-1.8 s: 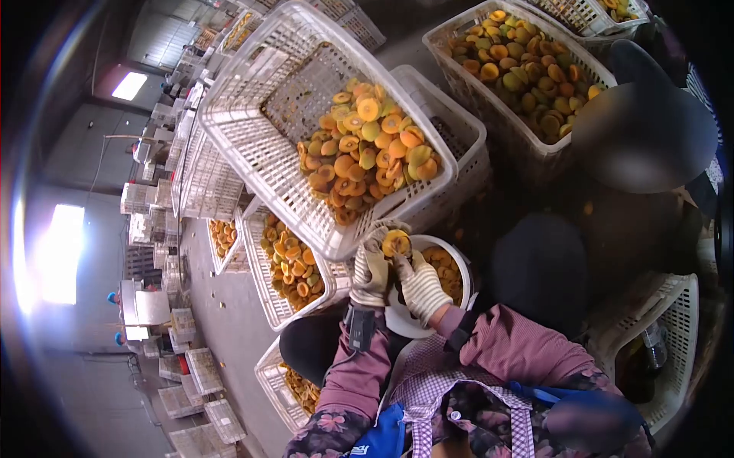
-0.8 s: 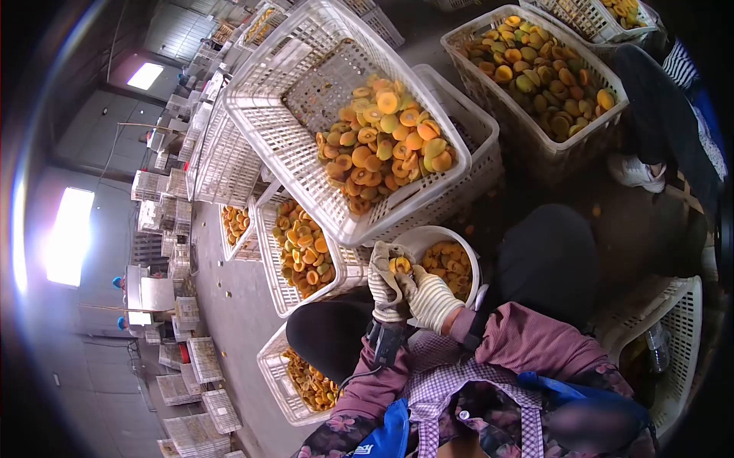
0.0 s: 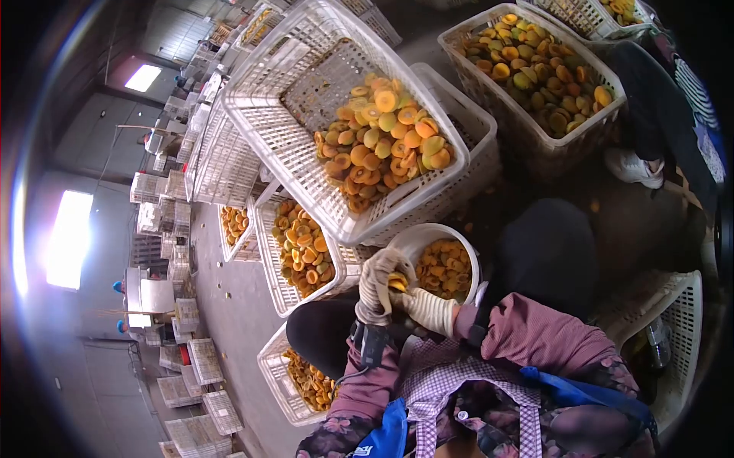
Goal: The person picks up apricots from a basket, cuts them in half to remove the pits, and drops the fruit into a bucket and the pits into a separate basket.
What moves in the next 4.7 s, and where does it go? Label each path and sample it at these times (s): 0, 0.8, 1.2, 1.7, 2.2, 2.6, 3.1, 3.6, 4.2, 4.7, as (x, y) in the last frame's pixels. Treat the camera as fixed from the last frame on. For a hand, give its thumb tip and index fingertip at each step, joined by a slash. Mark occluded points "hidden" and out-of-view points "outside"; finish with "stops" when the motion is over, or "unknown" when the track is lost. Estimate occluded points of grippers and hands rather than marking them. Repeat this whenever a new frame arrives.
apricot half: hidden hidden (377, 202) (397, 251) (400, 273) (287, 242) hidden hidden hidden hidden
apricot half: hidden hidden hidden (381, 196) (381, 196) (381, 196) (384, 192) (398, 247) (402, 246) (392, 272)
left hand: (386, 253)/(401, 260) (378, 171)/(364, 151) (380, 205)/(378, 190) (378, 246)/(396, 241) (389, 257)/(401, 255) (348, 215)/(335, 200) (393, 204)/(391, 195) (383, 242)/(394, 231) (405, 258)/(392, 229) (378, 247)/(396, 262)
right hand: (389, 291)/(392, 306) (397, 260)/(395, 279) (402, 256)/(398, 260) (402, 264)/(402, 257) (388, 284)/(390, 294) (396, 269)/(398, 293) (399, 256)/(399, 261) (403, 262)/(410, 256) (404, 268)/(414, 265) (389, 291)/(389, 291)

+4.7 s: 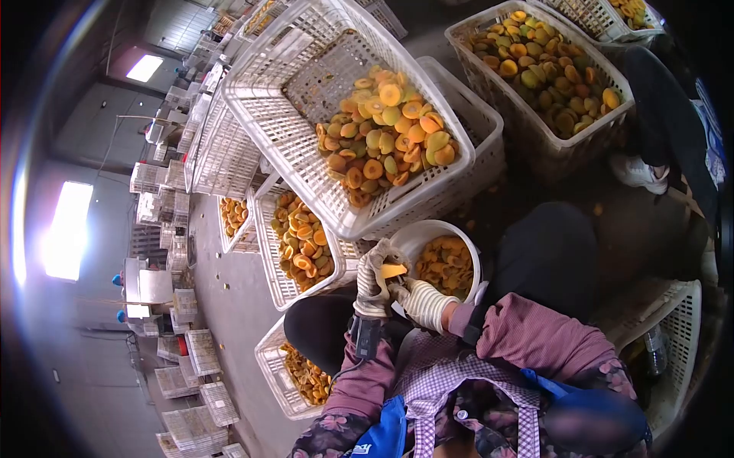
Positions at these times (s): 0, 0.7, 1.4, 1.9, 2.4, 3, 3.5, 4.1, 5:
metal pitting knife: hidden (401, 262) (400, 248) hidden hidden (401, 256) (405, 251) (406, 248) (408, 245)
apricot half: hidden hidden (394, 244) (395, 258) (393, 285) hidden hidden hidden hidden
apricot half: hidden hidden hidden hidden hidden hidden (393, 239) (401, 258) hidden
left hand: (380, 244)/(398, 260) (347, 168)/(335, 159) (376, 238)/(388, 230) (375, 251)/(386, 245) (384, 253)/(395, 269) (388, 184)/(380, 177) (373, 226)/(396, 224) (388, 244)/(401, 246) (387, 194)/(389, 177)
right hand: (389, 289)/(389, 288) (398, 264)/(394, 284) (397, 259)/(404, 251) (392, 274)/(389, 277) (384, 292)/(387, 312) (398, 261)/(397, 280) (404, 261)/(404, 258) (397, 274)/(393, 281) (405, 247)/(401, 266)

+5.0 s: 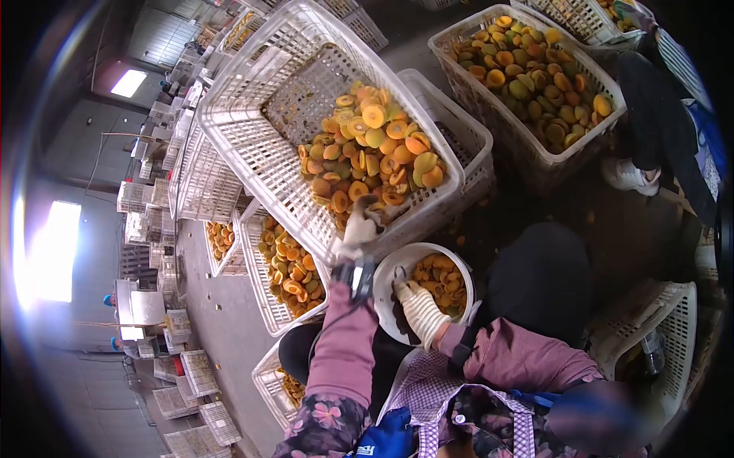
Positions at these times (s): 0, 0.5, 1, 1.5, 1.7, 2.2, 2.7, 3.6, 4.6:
metal pitting knife: (399, 276) hidden hidden hidden hidden hidden hidden (388, 286) (390, 284)
apricot half: hidden (389, 276) (329, 276) hidden hidden hidden hidden hidden hidden
apricot half: hidden hidden hidden hidden (390, 245) (386, 283) (384, 297) hidden hidden
left hand: (374, 220)/(375, 201) (370, 275)/(390, 268) (336, 277)/(346, 263) (400, 200)/(397, 189) (383, 236)/(385, 224) (370, 280)/(389, 268) (367, 279)/(389, 284) (354, 202)/(338, 195) (361, 275)/(377, 263)
right hand: (396, 279)/(393, 298) (391, 293)/(399, 284) (381, 322)/(388, 346) (397, 278)/(391, 297) (402, 270)/(397, 282) (393, 299)/(391, 291) (390, 308)/(392, 301) (385, 291)/(386, 308) (395, 292)/(397, 279)

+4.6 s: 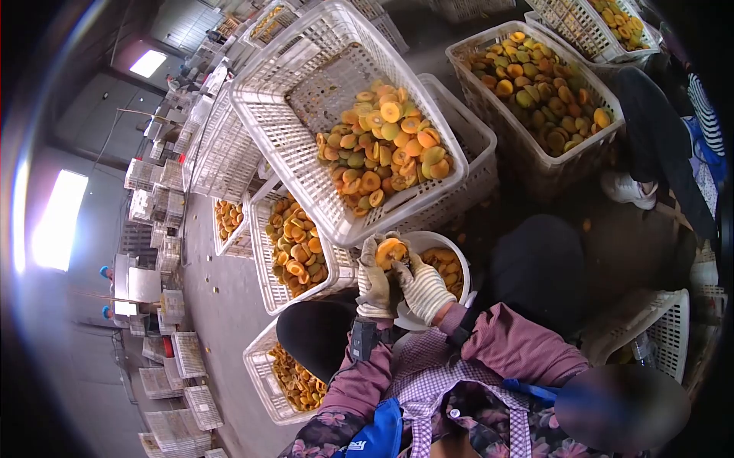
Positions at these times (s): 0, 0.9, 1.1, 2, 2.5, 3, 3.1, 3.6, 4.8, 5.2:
metal pitting knife: (393, 260) (389, 284) (396, 269) (395, 259) (394, 267) (393, 276) (392, 267) (392, 266) hidden hidden
apricot half: (391, 253) (299, 240) hidden hidden hidden hidden hidden hidden hidden hidden
apricot half: hidden hidden hidden (390, 253) (386, 271) hidden hidden hidden hidden hidden
apricot half: hidden hidden hidden hidden hidden hidden hidden hidden (389, 262) (379, 280)
left hand: (368, 245)/(384, 237) (328, 234)/(318, 225) (362, 200)/(363, 186) (380, 252)/(385, 242) (368, 259)/(387, 260) (333, 219)/(323, 206) (350, 194)/(342, 184) (369, 198)/(365, 185) (384, 260)/(389, 251) (384, 277)/(389, 272)
right hand: (398, 266)/(400, 256) (386, 288)/(389, 310) (393, 270)/(391, 290) (394, 264)/(400, 258) (388, 287)/(390, 284) (392, 278)/(392, 300) (390, 269)/(389, 290) (392, 268)/(388, 284) (398, 275)/(397, 275) (386, 291)/(386, 301)

